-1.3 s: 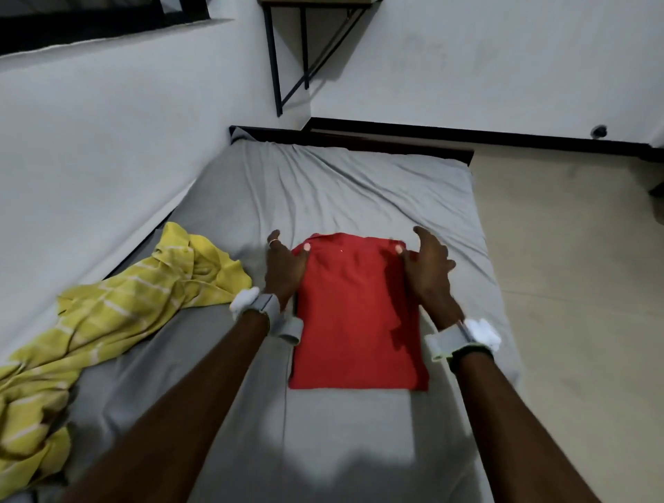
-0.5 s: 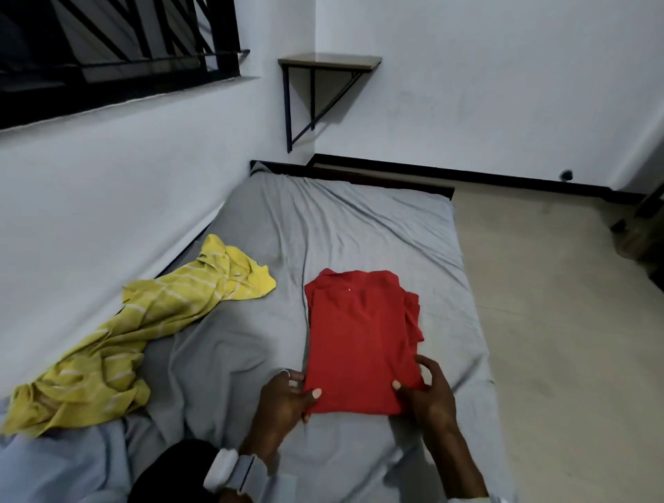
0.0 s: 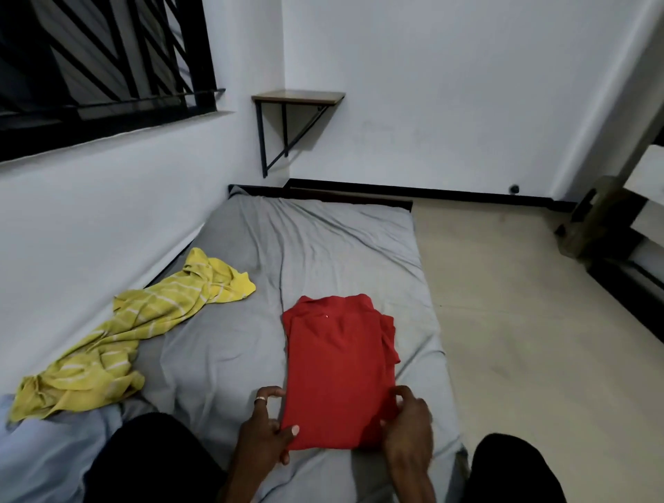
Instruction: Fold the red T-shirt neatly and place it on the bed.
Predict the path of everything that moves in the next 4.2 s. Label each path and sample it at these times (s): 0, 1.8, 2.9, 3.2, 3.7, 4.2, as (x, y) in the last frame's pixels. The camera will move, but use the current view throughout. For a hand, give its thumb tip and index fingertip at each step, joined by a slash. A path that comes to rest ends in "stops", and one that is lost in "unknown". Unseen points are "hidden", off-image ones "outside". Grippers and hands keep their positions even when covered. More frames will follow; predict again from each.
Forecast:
red polo shirt: (339, 373) (309, 346) (324, 397) (317, 401) stops
left hand: (293, 433)/(284, 400) (295, 373)/(302, 363) (275, 365)/(260, 344) (286, 353)/(286, 355) (288, 358)/(291, 356) (292, 350)/(294, 347)
right hand: (385, 422)/(387, 395) (322, 304)/(316, 324) (353, 368)/(358, 367) (298, 340)/(315, 354) (316, 351)/(318, 361) (304, 350)/(306, 352)

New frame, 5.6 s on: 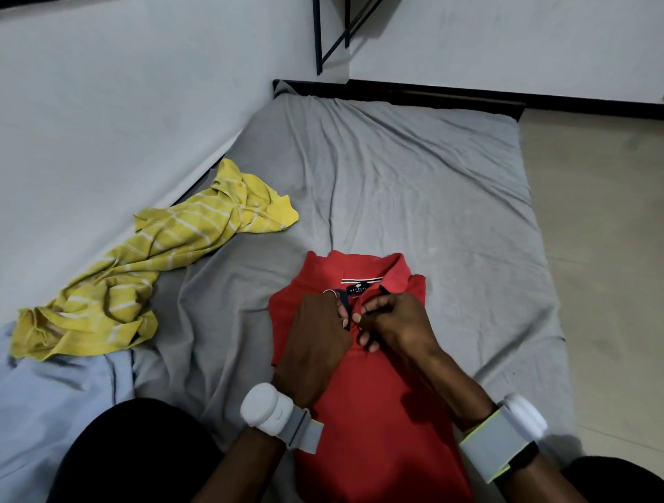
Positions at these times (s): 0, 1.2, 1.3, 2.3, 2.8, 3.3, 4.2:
left hand: (337, 326)/(344, 322) (351, 314)/(344, 313) (346, 317)/(341, 312) (354, 324)/(341, 295) (354, 322)/(352, 298) (354, 314)/(339, 293) (324, 295)/(337, 287)
right hand: (356, 318)/(361, 320) (357, 316)/(357, 317) (354, 316)/(358, 316) (371, 314)/(361, 315) (368, 310)/(363, 317) (376, 313)/(371, 316) (368, 278)/(374, 310)

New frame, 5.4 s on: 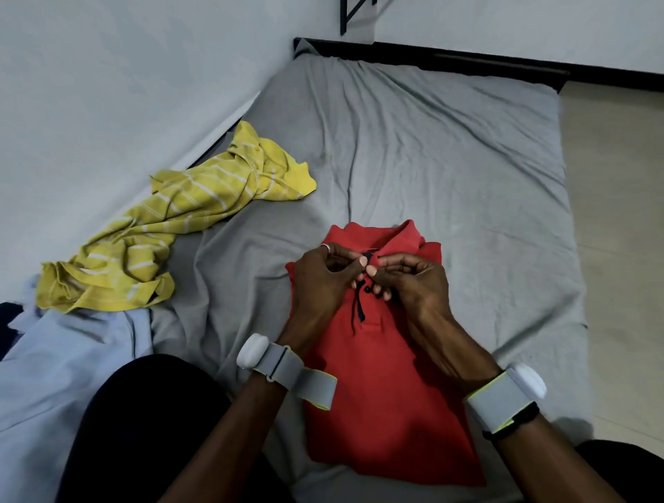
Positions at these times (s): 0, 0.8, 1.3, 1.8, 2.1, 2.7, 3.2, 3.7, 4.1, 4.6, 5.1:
left hand: (361, 259)/(354, 262) (359, 263)/(359, 261) (356, 266)/(356, 262) (357, 270)/(355, 265) (343, 268)/(359, 265) (352, 266)/(353, 263) (357, 265)/(356, 262) (363, 267)/(358, 263) (359, 267)/(354, 265) (365, 259)/(352, 240) (356, 271)/(362, 237)
right hand: (369, 271)/(377, 269) (374, 272)/(368, 272) (370, 272)/(367, 272) (367, 275)/(364, 275) (368, 262)/(371, 277) (367, 272)/(374, 278) (366, 271)/(371, 274) (373, 273)/(368, 276) (368, 271)/(368, 274) (371, 269)/(376, 266) (387, 274)/(369, 259)

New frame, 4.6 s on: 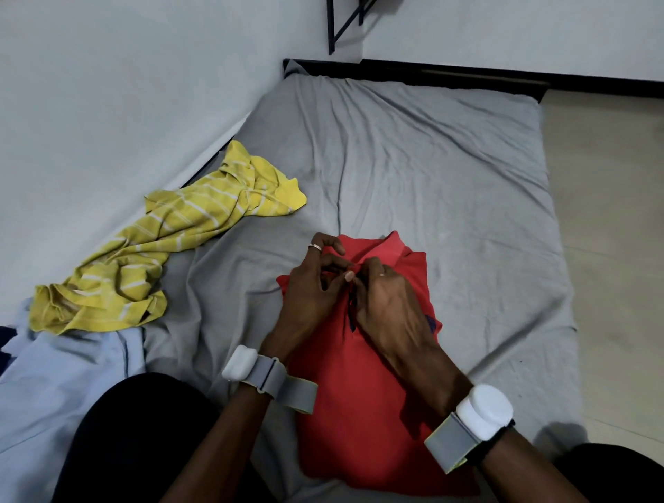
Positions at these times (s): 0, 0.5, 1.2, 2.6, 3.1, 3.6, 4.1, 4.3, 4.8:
red polo shirt: (368, 369) (371, 368) (371, 368) (359, 336) (363, 341) (363, 340) (355, 330) (359, 338) (357, 332)
left hand: (353, 270)/(339, 252) (345, 282)/(348, 249) (354, 294)/(358, 267) (326, 246)/(316, 242) (316, 250)/(323, 240) (298, 244)/(307, 231) (319, 237)/(327, 223) (330, 268)/(334, 243) (321, 266)/(325, 242)
right hand: (360, 281)/(364, 277) (375, 284)/(356, 270) (378, 275)/(372, 286) (350, 266)/(336, 248) (361, 220)/(358, 218) (410, 240)/(389, 233) (376, 242)/(369, 230) (357, 251)/(352, 242) (345, 236)/(347, 231)

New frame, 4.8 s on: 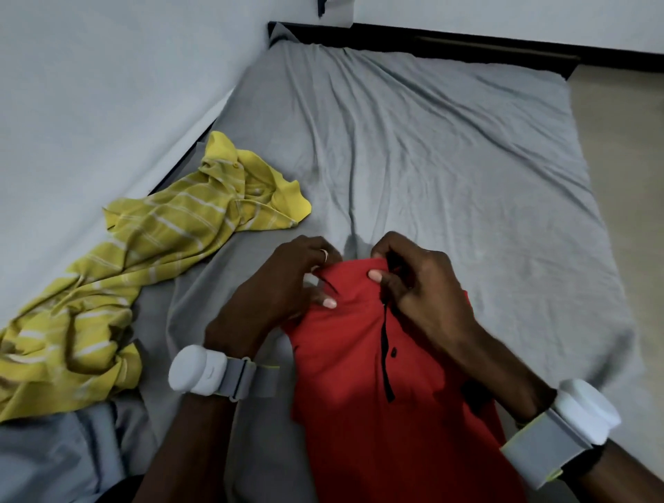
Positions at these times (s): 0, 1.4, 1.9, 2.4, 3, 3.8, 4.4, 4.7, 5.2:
red polo shirt: (397, 402) (400, 410) (412, 447) (419, 484) outside outside (465, 447) (484, 325) (591, 154)
left hand: (343, 309)/(343, 272) (366, 301)/(370, 275) (313, 397)/(290, 391) outside outside (374, 416)/(357, 372) (353, 332)/(335, 267) (385, 258)/(374, 201) (495, 128)/(488, 77)
right hand: (374, 272)/(379, 268) (391, 300)/(394, 284) (503, 361)/(512, 392) (518, 484)/(545, 502) outside (477, 394)/(475, 346) (487, 357)/(499, 279) (500, 285)/(519, 218) (592, 158)/(619, 100)

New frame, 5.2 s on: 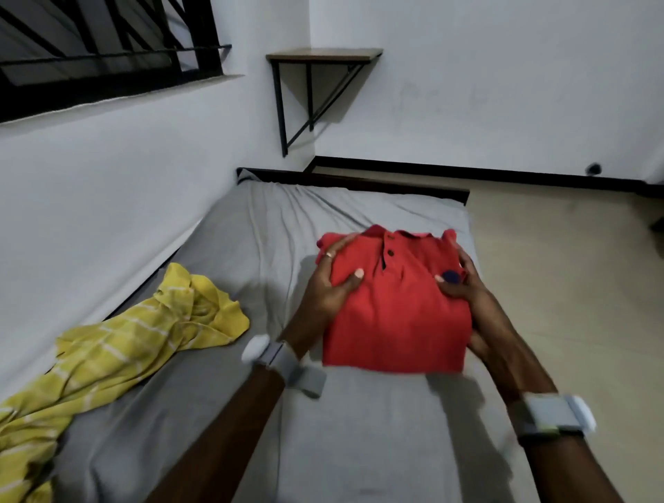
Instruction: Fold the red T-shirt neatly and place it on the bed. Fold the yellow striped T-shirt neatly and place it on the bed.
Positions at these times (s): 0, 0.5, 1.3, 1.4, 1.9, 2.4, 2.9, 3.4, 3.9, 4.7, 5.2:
red polo shirt: (395, 301) (388, 296) (376, 324) stops
yellow striped T-shirt: (104, 363) (104, 363) (104, 363) (104, 363) (112, 358) (118, 357) (183, 344) (266, 442) (271, 377) (282, 480) (279, 454)
left hand: (362, 270)/(353, 237) (354, 312)/(359, 294) (342, 405)/(342, 370) (321, 442)/(326, 392) outside outside outside/(98, 422) outside outside (150, 451)/(139, 439) (176, 441)/(179, 442)
right hand: (435, 286)/(446, 247) (415, 319)/(438, 291) (398, 374)/(424, 348) (366, 397)/(392, 386) outside/(93, 487) outside (127, 352)/(122, 381) (99, 495)/(121, 482) (426, 412)/(368, 453) (282, 495)/outside (273, 399)/(277, 382)

